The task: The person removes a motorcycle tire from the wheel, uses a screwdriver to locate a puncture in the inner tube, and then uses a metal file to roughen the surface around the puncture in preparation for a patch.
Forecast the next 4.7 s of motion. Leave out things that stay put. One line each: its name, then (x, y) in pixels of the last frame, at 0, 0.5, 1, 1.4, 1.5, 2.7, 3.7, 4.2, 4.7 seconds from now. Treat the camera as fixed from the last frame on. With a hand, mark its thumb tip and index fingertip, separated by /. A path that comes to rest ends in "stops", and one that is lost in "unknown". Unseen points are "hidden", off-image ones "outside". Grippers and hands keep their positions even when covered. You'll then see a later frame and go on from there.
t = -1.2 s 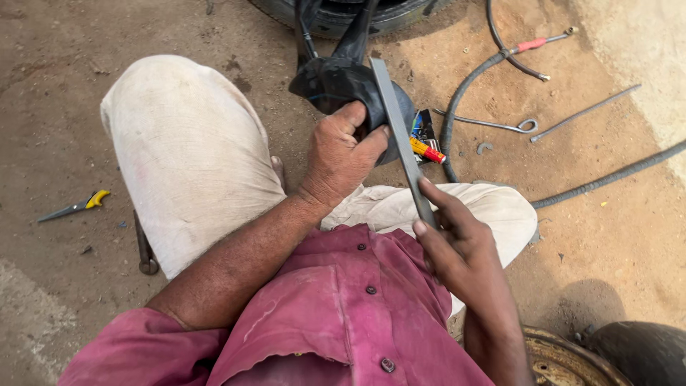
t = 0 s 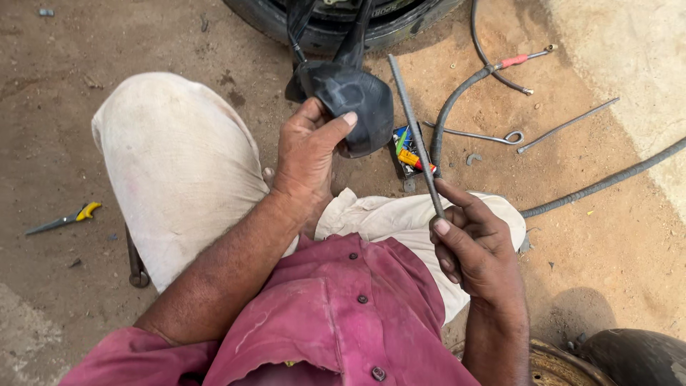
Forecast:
flat metal file: (417, 139) (394, 174) (387, 144) (396, 152) (384, 109) (400, 139) (385, 107) (379, 91) (389, 104)
black rubber inner tube: (345, 96) (338, 98) (340, 96) (340, 100) (346, 95) (333, 66) (336, 74) stops
left hand: (354, 119)/(352, 101) (364, 130)/(357, 125) (368, 131)/(364, 127) (374, 144)/(371, 129) (377, 139)/(376, 125) (361, 98)/(361, 88) (371, 112)/(364, 107) stops
right hand: (437, 225)/(437, 189) (409, 241)/(413, 200) (403, 227)/(406, 182) (409, 226)/(411, 184) (405, 203)/(410, 165) (412, 202)/(416, 160) (405, 203)/(412, 164) (401, 188)/(408, 148) (412, 203)/(419, 166)

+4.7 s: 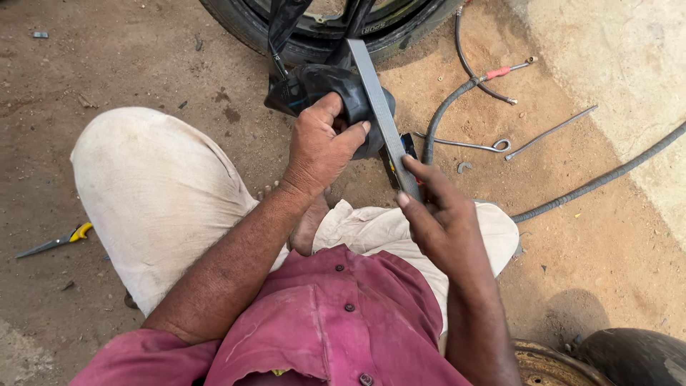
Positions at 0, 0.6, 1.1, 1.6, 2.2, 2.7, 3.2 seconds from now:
flat metal file: (383, 118) (391, 157) (380, 130) (375, 103) (393, 131) (397, 162) (399, 155)
black rubber inner tube: (332, 88) (332, 97) (334, 97) (336, 93) (331, 89) (330, 93) (336, 104)
left hand: (368, 127)/(360, 118) (368, 130)/(361, 126) (368, 130)/(358, 134) (367, 126)/(368, 120) (363, 131)/(360, 112) (362, 139)/(354, 121) (365, 150)/(358, 139)
right hand: (408, 212)/(414, 176) (407, 225)/(409, 188) (397, 208)/(401, 169) (397, 193)/(401, 158) (414, 206)/(414, 171) (412, 221)/(411, 178) (425, 234)/(424, 198)

